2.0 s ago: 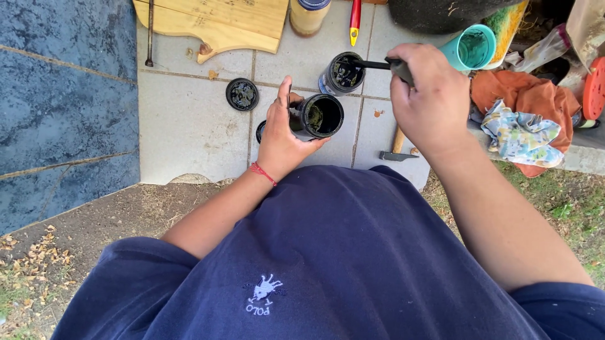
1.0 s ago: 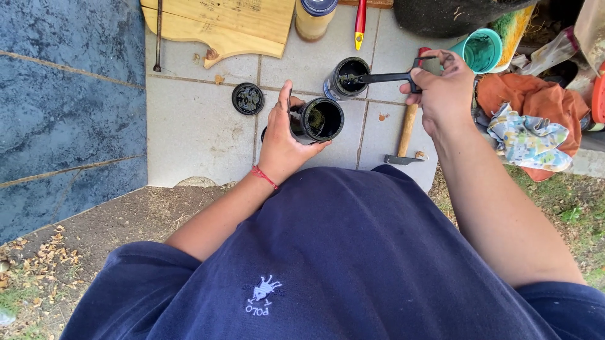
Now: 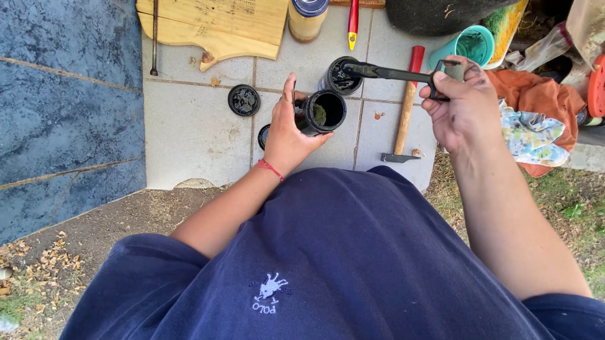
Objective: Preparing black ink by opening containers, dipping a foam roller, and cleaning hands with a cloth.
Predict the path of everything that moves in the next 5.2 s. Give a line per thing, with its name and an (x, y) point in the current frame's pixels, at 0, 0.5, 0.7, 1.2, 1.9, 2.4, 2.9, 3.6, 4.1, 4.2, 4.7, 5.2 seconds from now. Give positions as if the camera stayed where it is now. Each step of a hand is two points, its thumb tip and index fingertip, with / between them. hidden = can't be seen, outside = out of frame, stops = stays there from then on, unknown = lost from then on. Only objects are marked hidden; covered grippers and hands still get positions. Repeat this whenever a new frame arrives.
black ink jar: (321, 112) (329, 111) (329, 113) (335, 121) (336, 119) (329, 123) (324, 123) stops
foam roller with black handle: (416, 76) (362, 116) (356, 126) (361, 142) (372, 136) (366, 124) (360, 128) (385, 98) (369, 70) (368, 70) (376, 61) (397, 71)
left hand: (333, 136)/(292, 76) (339, 131)/(298, 72) (336, 131)/(298, 72) (337, 135)/(310, 82) (337, 139)/(310, 80) (331, 143)/(307, 84) (327, 151)/(305, 87) (330, 142)/(305, 80) stops
right hand: (437, 73)/(448, 61) (378, 122)/(362, 108) (363, 126)/(348, 119) (368, 136)/(350, 133) (379, 135)/(358, 131) (374, 122)/(366, 116) (367, 128)/(357, 124) (392, 95)/(397, 79) (392, 74)/(377, 64) (388, 76)/(368, 63) (386, 55)/(387, 39) (414, 62)/(422, 50)

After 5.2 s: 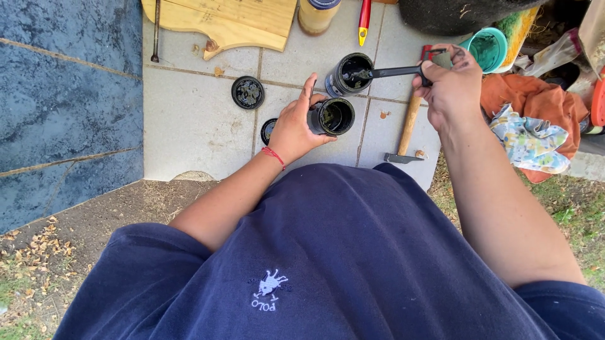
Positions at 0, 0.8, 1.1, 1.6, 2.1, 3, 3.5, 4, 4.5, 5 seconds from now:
foam roller with black handle: (408, 71) (424, 67) (418, 91) (352, 125) (353, 111) (386, 100) (414, 68) (384, 61) (407, 68) (415, 75)
right hand: (426, 63)/(435, 51) (446, 62)/(460, 49) (441, 84)/(456, 69) (368, 128)/(344, 117) (364, 110)/(343, 102) (398, 90)/(405, 75) (432, 64)/(430, 51) (391, 61)/(387, 42) (421, 61)/(428, 48) (436, 72)/(446, 60)

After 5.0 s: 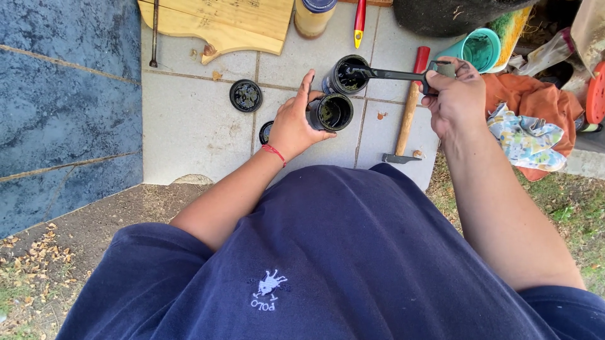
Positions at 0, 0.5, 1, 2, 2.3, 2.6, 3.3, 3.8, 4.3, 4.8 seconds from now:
foam roller with black handle: (410, 76) (417, 77) (361, 117) (345, 124) (350, 117) (355, 114) (348, 113) (356, 103) (350, 111) (330, 98)
left hand: (336, 137)/(312, 70) (336, 138)/(312, 71) (336, 137)/(311, 70) (336, 138)/(310, 70) (337, 138)/(311, 72) (336, 137)/(312, 71) (336, 138)/(311, 72) (336, 137)/(311, 72) (344, 127)/(344, 94) (342, 112)/(334, 112)
right hand: (430, 72)/(440, 60) (437, 74)/(449, 59) (368, 121)/(352, 106) (352, 128)/(334, 119) (354, 123)/(338, 114) (363, 118)/(349, 111) (361, 114)/(339, 106) (368, 107)/(349, 93) (355, 111)/(337, 101) (425, 111)/(440, 72)

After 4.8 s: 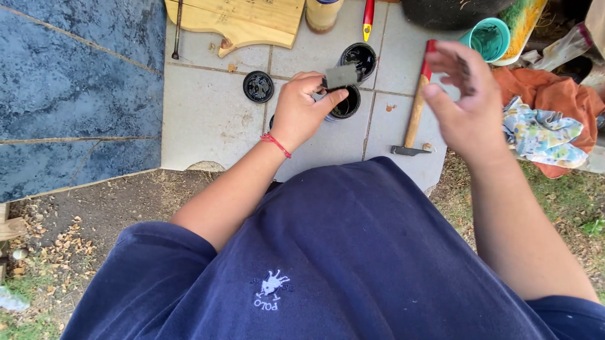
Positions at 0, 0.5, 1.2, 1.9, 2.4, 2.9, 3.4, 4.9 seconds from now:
black ink jar: (342, 102) (342, 102) (342, 102) (342, 102) (342, 102) (343, 109) (343, 122) (359, 145)
foam roller with black handle: (335, 80) (334, 76) (345, 83) (357, 87) (367, 98) (368, 122) (354, 131) (357, 169)
left hand: (346, 93)/(338, 94) (346, 87)/(330, 97) (351, 92)/(341, 94) (357, 98)/(350, 90) (331, 131)/(319, 75) (346, 121)/(337, 86) (352, 135)/(339, 100) (366, 168)/(355, 122)
right hand: (423, 83)/(438, 46) (427, 145)/(429, 131) (403, 129)/(408, 104) (375, 100)/(367, 74) (373, 108)/(372, 94) (367, 128)/(367, 112) (369, 129)/(364, 124) (383, 164)/(372, 169)

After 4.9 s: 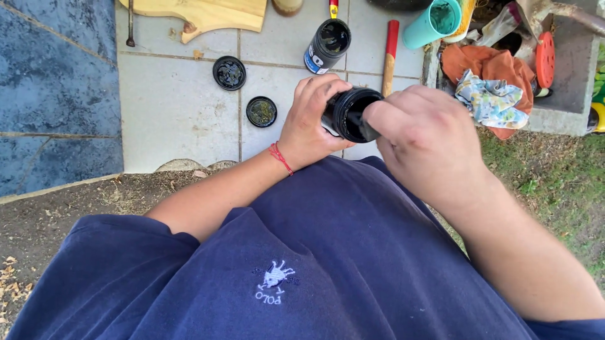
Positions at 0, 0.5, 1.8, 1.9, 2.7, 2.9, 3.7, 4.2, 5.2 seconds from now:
black ink jar: (353, 113) (354, 116) (359, 119) (359, 120) (356, 114) (357, 115) (343, 105) (344, 103) (333, 106)
foam roller with black handle: (365, 127) (371, 128) (395, 136) (401, 142) (424, 138) (426, 130) (433, 164) (429, 143) (367, 111)
left hand: (361, 136)/(349, 87) (360, 138)/(350, 90) (366, 132)/(352, 92) (365, 130)/(352, 92) (358, 127)/(354, 90) (355, 140)/(353, 89) (355, 111)/(346, 89) (353, 102)/(351, 89) (334, 129)/(332, 87)
right hand: (390, 118)/(382, 124) (394, 120)/(382, 121) (423, 136)/(408, 137) (428, 140)/(409, 140) (444, 132)/(441, 147) (454, 127)/(444, 137) (454, 165)/(453, 174) (450, 150)/(446, 142) (381, 112)/(374, 111)

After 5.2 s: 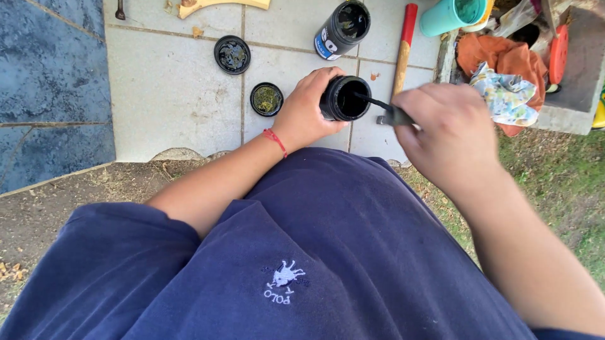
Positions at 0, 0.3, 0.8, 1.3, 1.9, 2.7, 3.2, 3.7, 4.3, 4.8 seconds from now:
foam roller with black handle: (388, 109) (360, 105) (363, 99) (362, 95) (373, 95) (345, 98) (350, 100) (350, 95) (353, 95) (362, 84)
left hand: (344, 123)/(345, 78) (338, 123)/(329, 79) (341, 123)/(335, 85) (341, 123)/(333, 87) (345, 117)/(343, 80) (341, 124)/(336, 75) (341, 124)/(336, 77) (343, 125)/(336, 77) (342, 131)/(329, 72) (257, 98)/(251, 46)
right hand: (403, 111)/(395, 109) (370, 106)/(364, 99) (376, 105)/(368, 95) (376, 102)/(368, 86) (387, 103)/(379, 92) (356, 94)/(351, 95) (366, 98)/(360, 101) (362, 91)/(357, 95) (365, 98)/(355, 90) (363, 96)/(360, 78)

